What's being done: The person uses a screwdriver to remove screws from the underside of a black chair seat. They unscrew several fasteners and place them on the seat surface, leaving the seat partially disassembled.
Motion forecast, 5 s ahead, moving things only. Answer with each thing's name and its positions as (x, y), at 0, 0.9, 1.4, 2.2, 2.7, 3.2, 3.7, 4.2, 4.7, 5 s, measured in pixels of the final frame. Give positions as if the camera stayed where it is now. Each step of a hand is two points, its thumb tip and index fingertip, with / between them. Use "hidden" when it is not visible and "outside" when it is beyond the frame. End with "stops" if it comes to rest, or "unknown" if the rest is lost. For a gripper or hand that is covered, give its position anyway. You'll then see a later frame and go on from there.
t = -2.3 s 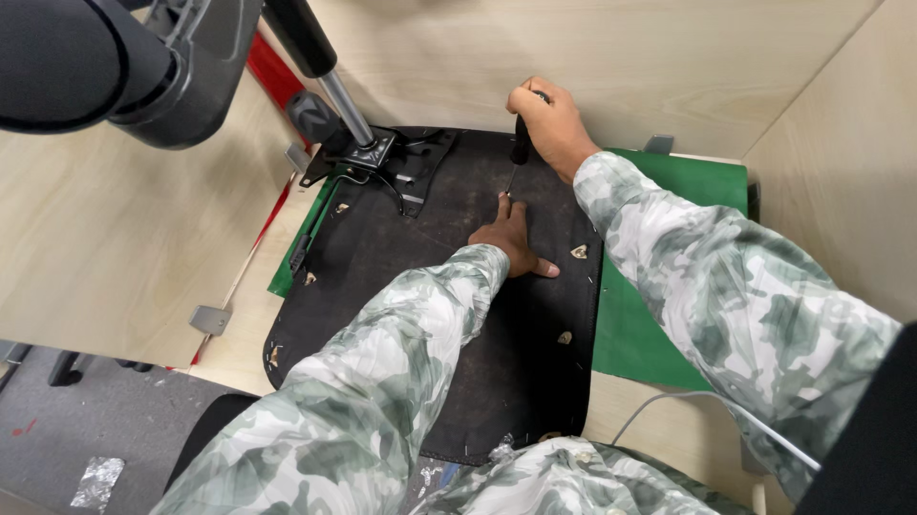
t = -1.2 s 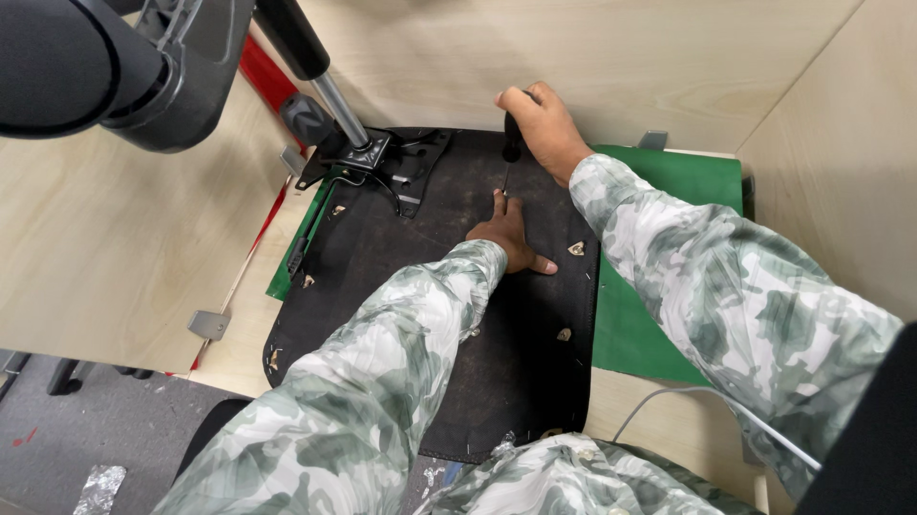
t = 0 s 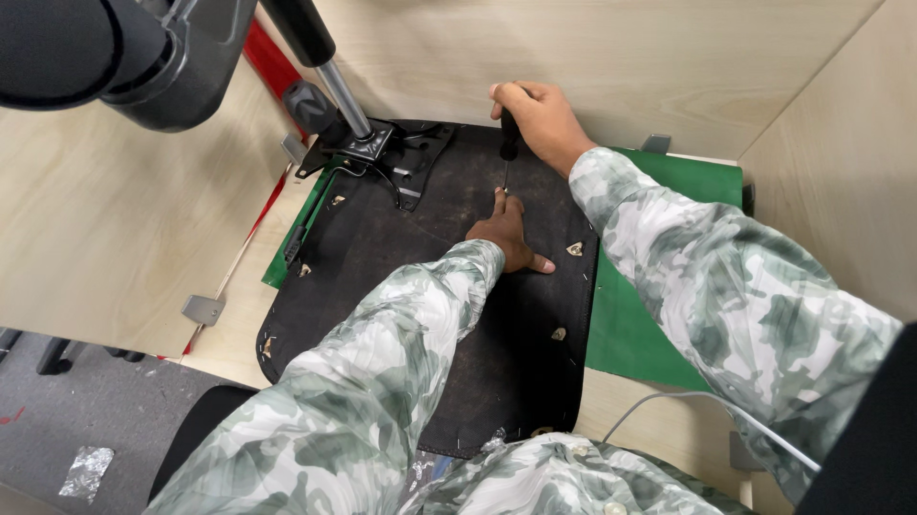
right hand: (495, 89)/(500, 118) (485, 95)/(502, 98) (492, 93)/(484, 109) (495, 96)/(510, 107) (510, 66)/(509, 96) (498, 80)/(498, 103) (492, 90)/(492, 123) (490, 75)/(486, 94) (510, 70)/(500, 102) (508, 57)/(501, 98)

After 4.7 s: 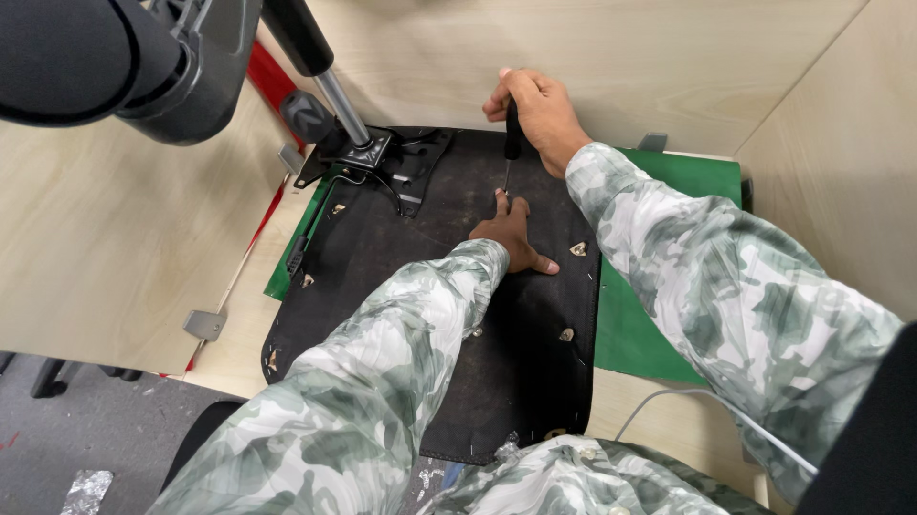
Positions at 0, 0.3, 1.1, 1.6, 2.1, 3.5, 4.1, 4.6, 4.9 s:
right hand: (506, 70)/(498, 101) (505, 57)/(499, 98) (512, 95)/(530, 105) (523, 68)/(510, 85) (478, 99)/(490, 112) (487, 88)/(512, 98) (510, 67)/(491, 94) (473, 93)/(492, 100) (469, 92)/(488, 106)

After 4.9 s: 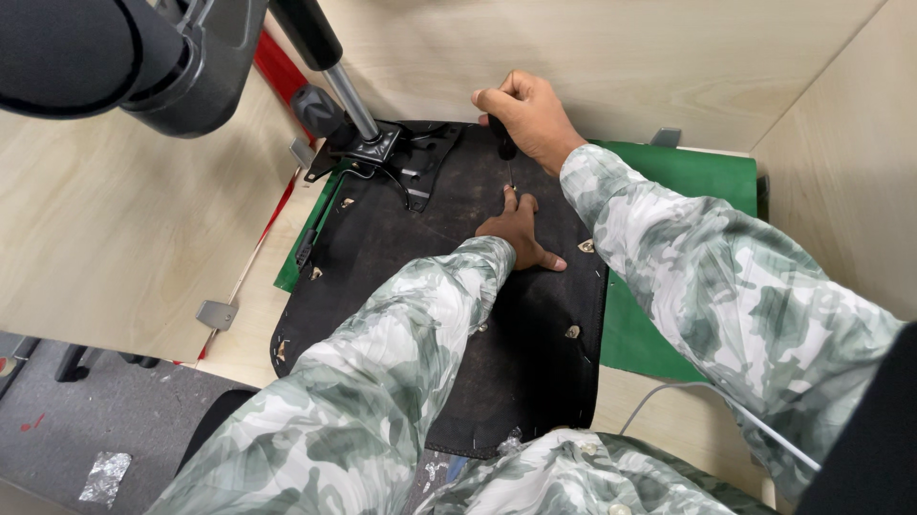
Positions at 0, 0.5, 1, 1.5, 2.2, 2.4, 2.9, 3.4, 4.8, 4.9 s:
black-handled screwdriver: (504, 143) (518, 138) (516, 141) (521, 137) (512, 141) (513, 143) (518, 135) (521, 141) stops
right hand: (476, 93)/(495, 107) (524, 76)/(505, 97) (503, 97)/(523, 107) (526, 54)/(513, 103) (492, 96)/(514, 103) (500, 100)/(494, 117) (526, 63)/(510, 98) (513, 88)/(532, 102) (508, 97)/(532, 121) (525, 94)/(550, 116)

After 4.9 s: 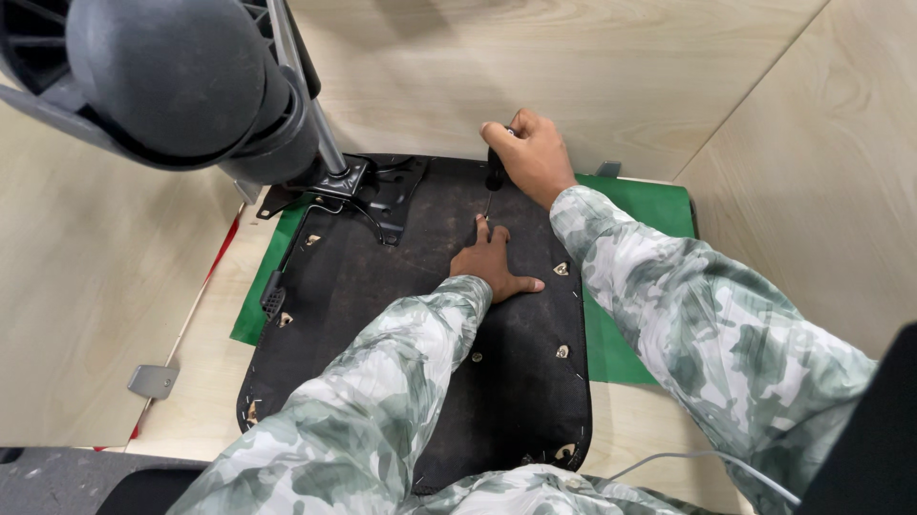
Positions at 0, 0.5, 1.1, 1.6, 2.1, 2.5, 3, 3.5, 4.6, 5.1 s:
left hand: (539, 289)/(499, 233) (530, 271)/(498, 225) (535, 302)/(499, 228) (535, 299)/(499, 229) (539, 300)/(501, 228) (538, 297)/(500, 225) (536, 299)/(498, 229) (480, 211)/(478, 205) (515, 290)/(490, 224) (515, 287)/(489, 227)
right hand: (493, 130)/(516, 150) (533, 106)/(519, 124) (488, 131)/(503, 138) (513, 96)/(499, 138) (509, 111)/(511, 129) (487, 115)/(485, 133) (500, 115)/(498, 153) (517, 130)/(512, 140) (487, 142)/(523, 152) (482, 137)/(478, 143)

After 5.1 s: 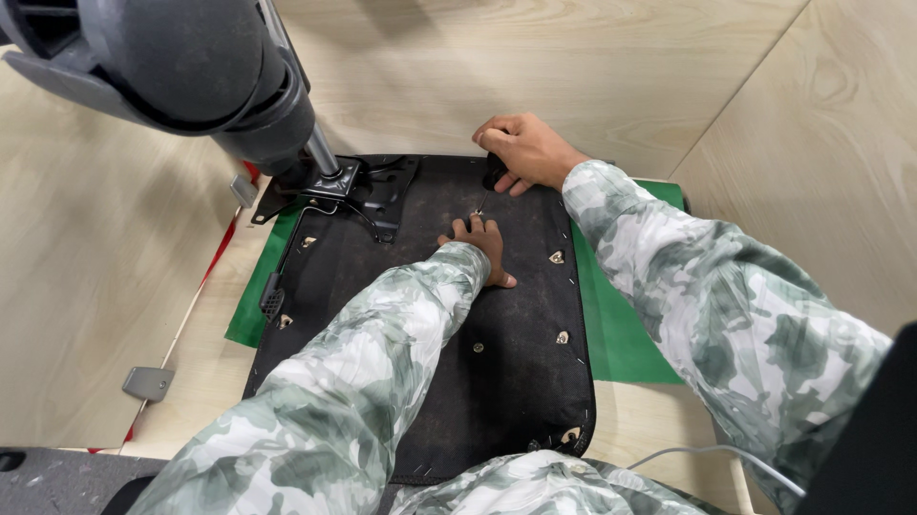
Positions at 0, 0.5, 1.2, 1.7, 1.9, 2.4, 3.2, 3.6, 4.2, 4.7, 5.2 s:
black-handled screwdriver: (491, 175) (502, 159) (491, 171) (490, 162) (480, 165) (489, 166) stops
right hand: (482, 134)/(477, 141) (518, 110)/(498, 133) (490, 119)/(481, 143) (505, 108)/(485, 122) (477, 116)/(468, 135) (485, 120)/(482, 124) (491, 116)/(488, 137) (489, 103)/(477, 113) (503, 105)/(490, 119) (483, 115)/(476, 133) (494, 103)/(482, 120)

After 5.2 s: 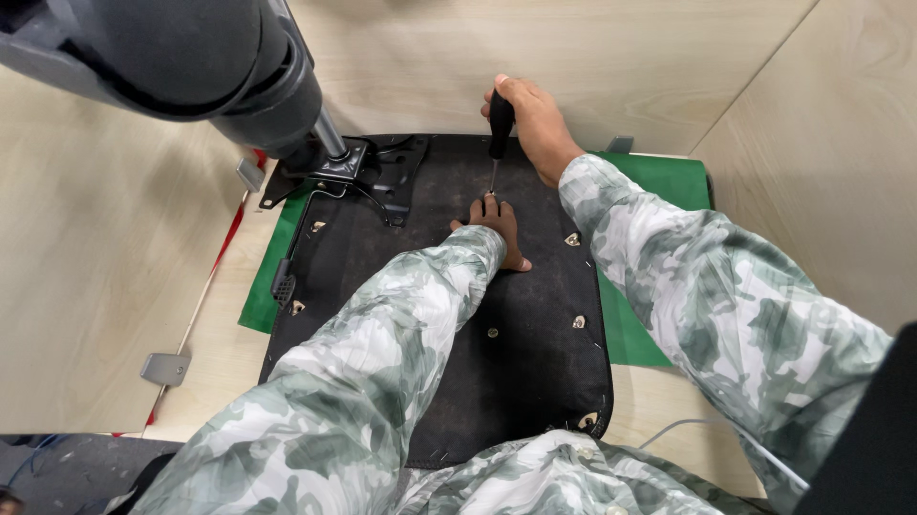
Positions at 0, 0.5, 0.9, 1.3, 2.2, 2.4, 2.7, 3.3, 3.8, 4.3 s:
right hand: (503, 79)/(490, 98) (498, 84)/(496, 109) (519, 70)/(505, 93) (483, 84)/(480, 105) (518, 62)/(502, 82) (498, 73)/(480, 92) (469, 95)/(478, 107) (494, 61)/(477, 90) (464, 87)/(488, 103) (507, 47)/(498, 89)

